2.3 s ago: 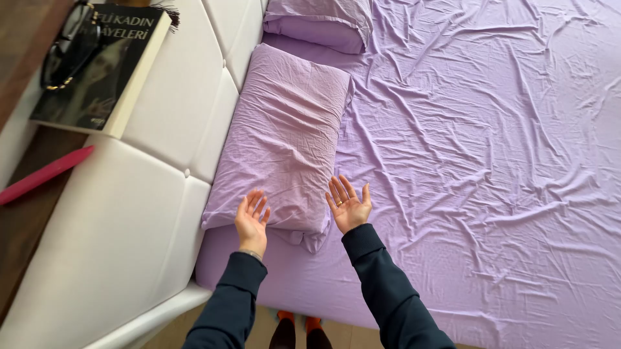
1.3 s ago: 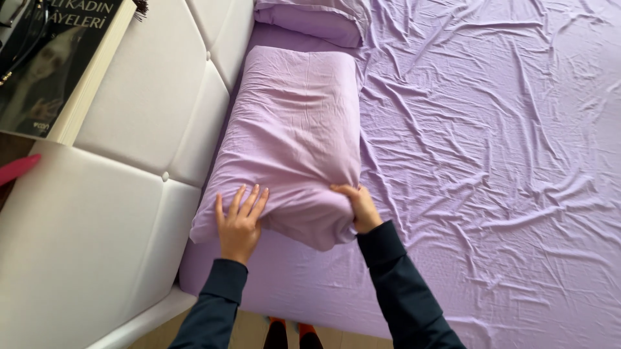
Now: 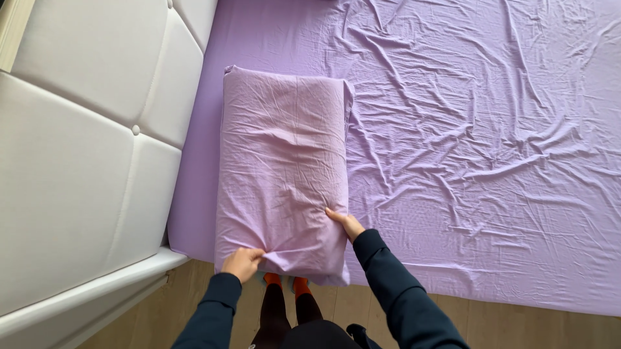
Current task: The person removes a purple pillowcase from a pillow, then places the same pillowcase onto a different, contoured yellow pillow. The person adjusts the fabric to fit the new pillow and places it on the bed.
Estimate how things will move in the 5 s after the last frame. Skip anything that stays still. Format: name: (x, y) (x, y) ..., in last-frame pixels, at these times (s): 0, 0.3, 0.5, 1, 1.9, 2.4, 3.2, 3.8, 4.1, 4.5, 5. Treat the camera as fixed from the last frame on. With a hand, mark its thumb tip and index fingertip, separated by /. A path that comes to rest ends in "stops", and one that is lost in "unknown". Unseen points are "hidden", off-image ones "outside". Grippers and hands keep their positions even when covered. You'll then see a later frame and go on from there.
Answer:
purple pillowcase: (284, 174) (287, 146) (313, 103) (318, 95) (291, 127) (254, 167) (333, 181) stops
yellow contoured foam pillow: hidden hidden hidden hidden hidden hidden hidden (285, 195) (281, 199) (280, 205) (270, 208)
left hand: (261, 257)/(265, 254) (269, 218)/(270, 213) (290, 179)/(290, 173) (287, 138)/(278, 130) (271, 172)/(264, 161) (265, 262)/(264, 246) (279, 223)/(279, 220) (276, 221)/(254, 216) (278, 221)/(256, 222) (271, 222)/(254, 219) (245, 219)/(247, 216)
right hand: (327, 211)/(325, 215) (331, 166)/(328, 163) (318, 123)/(323, 114) (331, 124)/(329, 108) (317, 190)/(314, 189) (338, 133)/(333, 132) (280, 188)/(264, 169) (288, 219)/(292, 215) (283, 231)/(284, 223) (282, 231)/(288, 229) (277, 243)/(290, 245)

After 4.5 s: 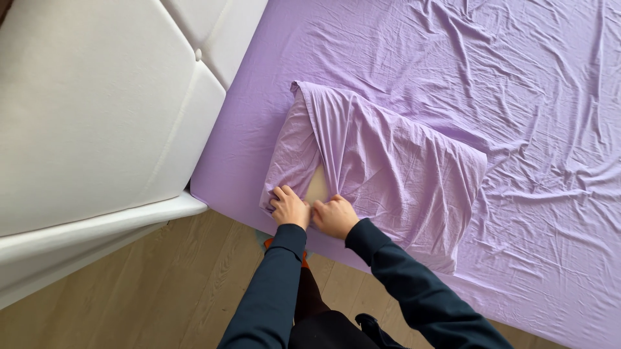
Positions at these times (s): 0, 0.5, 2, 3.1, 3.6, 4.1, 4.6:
purple pillowcase: (380, 174) (375, 176) (391, 165) (395, 180) (408, 167) (426, 167) (434, 170)
yellow contoured foam pillow: (317, 186) (304, 186) (322, 168) (313, 203) (318, 170) (316, 164) (316, 186)
left hand: (302, 202)/(286, 194) (274, 191)/(276, 188) (276, 170)/(282, 165) (315, 170)/(291, 140) (308, 146)/(302, 111) (300, 111)/(304, 105) (311, 120)/(318, 106)
right hand: (315, 214)/(320, 214) (305, 225)/(316, 230) (339, 188)/(343, 186) (331, 163)/(343, 136) (335, 122)/(343, 99) (362, 111)/(361, 106) (354, 112)/(357, 120)

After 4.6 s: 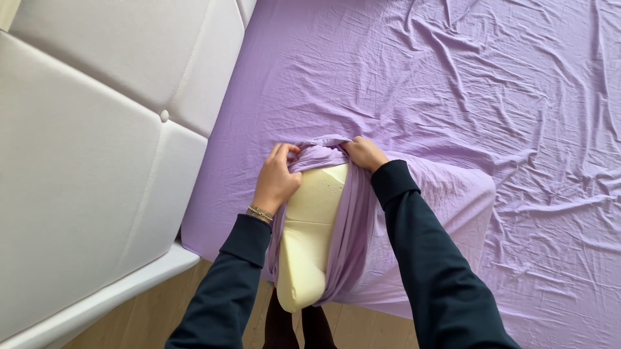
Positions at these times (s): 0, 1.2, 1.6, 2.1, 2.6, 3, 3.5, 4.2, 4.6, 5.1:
purple pillowcase: (432, 204) (409, 220) (437, 237) (398, 230) (384, 214) (347, 200) (344, 206) (357, 190) (375, 189) (373, 193)
yellow contoured foam pillow: (309, 231) (311, 245) (327, 240) (297, 209) (282, 177) (234, 161) (231, 165) (244, 184) (241, 184) (235, 168)
left hand: (292, 169)/(298, 153) (290, 143)/(294, 141) (297, 191)/(289, 170) (298, 245)/(280, 215) (270, 202)/(265, 192) (217, 187)/(215, 180) (234, 226)/(235, 193) (318, 256)/(346, 233) (277, 257)/(298, 217) (228, 226)/(244, 208)
right hand: (342, 144)/(346, 149) (333, 245)/(350, 245) (360, 201)/(360, 195) (303, 271)/(306, 240) (421, 290)/(426, 291) (444, 273)/(448, 275) (399, 253)/(429, 244) (458, 222)/(448, 220) (491, 219)/(480, 215) (499, 244)/(491, 238)

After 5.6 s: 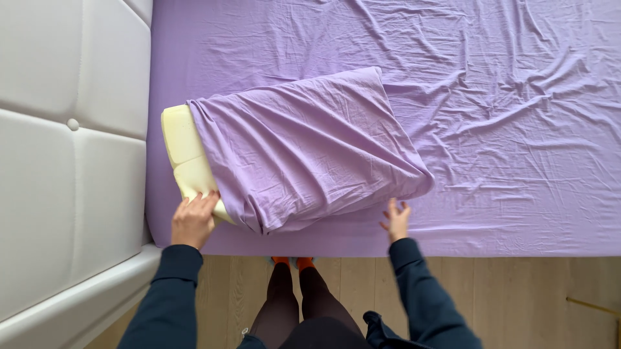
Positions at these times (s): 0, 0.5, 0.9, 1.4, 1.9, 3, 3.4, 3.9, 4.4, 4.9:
purple pillowcase: (306, 147) (339, 75) (296, 87) (278, 96) (273, 99) (298, 113) (301, 111) (310, 86) (281, 95) (286, 106)
yellow contoured foam pillow: (189, 160) (272, 183) (293, 208) (244, 188) (234, 198) (310, 220) (323, 220) (383, 181) (394, 143) (398, 140)
left hand: (206, 208)/(216, 191) (250, 164)/(261, 155) (261, 218)/(268, 210) (175, 185)/(195, 178) (285, 211)/(261, 198) (368, 227)/(358, 221) (273, 202)/(265, 183) (309, 164)/(306, 164) (328, 137)/(335, 135) (322, 168)/(305, 165)
right hand: (392, 199)/(402, 200) (322, 169)/(338, 128) (287, 145)/(291, 138) (318, 204)/(339, 177) (319, 171)/(321, 172) (385, 199)/(366, 202) (366, 245)/(350, 238) (369, 201)/(388, 193) (342, 213)/(359, 151) (386, 174)/(371, 156)

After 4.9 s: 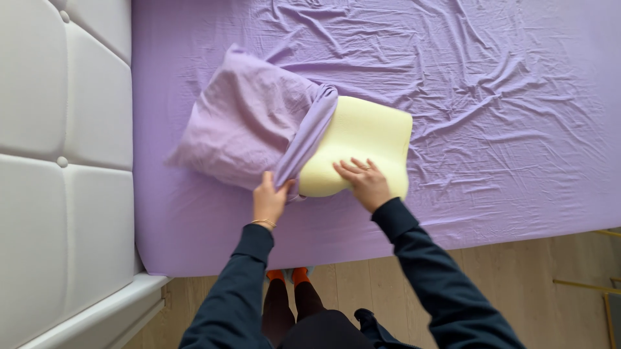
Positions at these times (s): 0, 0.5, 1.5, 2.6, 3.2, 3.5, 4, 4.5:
purple pillowcase: (252, 124) (228, 149) (217, 143) (225, 184) (214, 190) (208, 185) (201, 183) (199, 185)
yellow contoured foam pillow: (359, 145) (333, 165) (330, 173) (315, 186) (309, 197) (318, 192) (335, 166) (350, 172)
left hand: (292, 179)/(276, 178) (219, 180)/(206, 186) (283, 110)/(288, 108) (233, 133)/(217, 137) (204, 133)/(190, 142) (181, 137)/(167, 147) (240, 242)/(233, 204) (238, 228)/(234, 217)
right hand: (353, 179)/(336, 163) (363, 203)/(339, 192) (333, 145)/(328, 141) (266, 162)/(273, 116) (268, 175)/(268, 166) (309, 173)/(303, 169) (337, 128)/(348, 116) (261, 203)/(259, 170)

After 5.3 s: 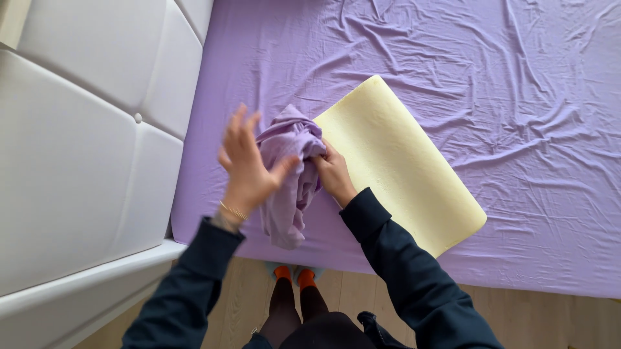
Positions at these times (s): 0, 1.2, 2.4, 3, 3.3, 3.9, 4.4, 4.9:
purple pillowcase: (289, 170) (325, 164) (297, 150) (332, 177) (342, 157) (331, 161) (389, 144) (449, 128)
left hand: (299, 167)/(261, 120) (247, 142)/(258, 131) (217, 139)/(236, 132) (321, 194)/(307, 175) (267, 143)/(281, 133) (231, 125)/(222, 125) (325, 193)/(300, 173) (354, 111)/(349, 95)
right hand: (311, 154)/(305, 142) (401, 165)/(386, 156) (377, 146)/(427, 131) (346, 139)/(326, 136) (394, 190)/(383, 126) (429, 117)/(408, 119) (526, 142)/(541, 88) outside

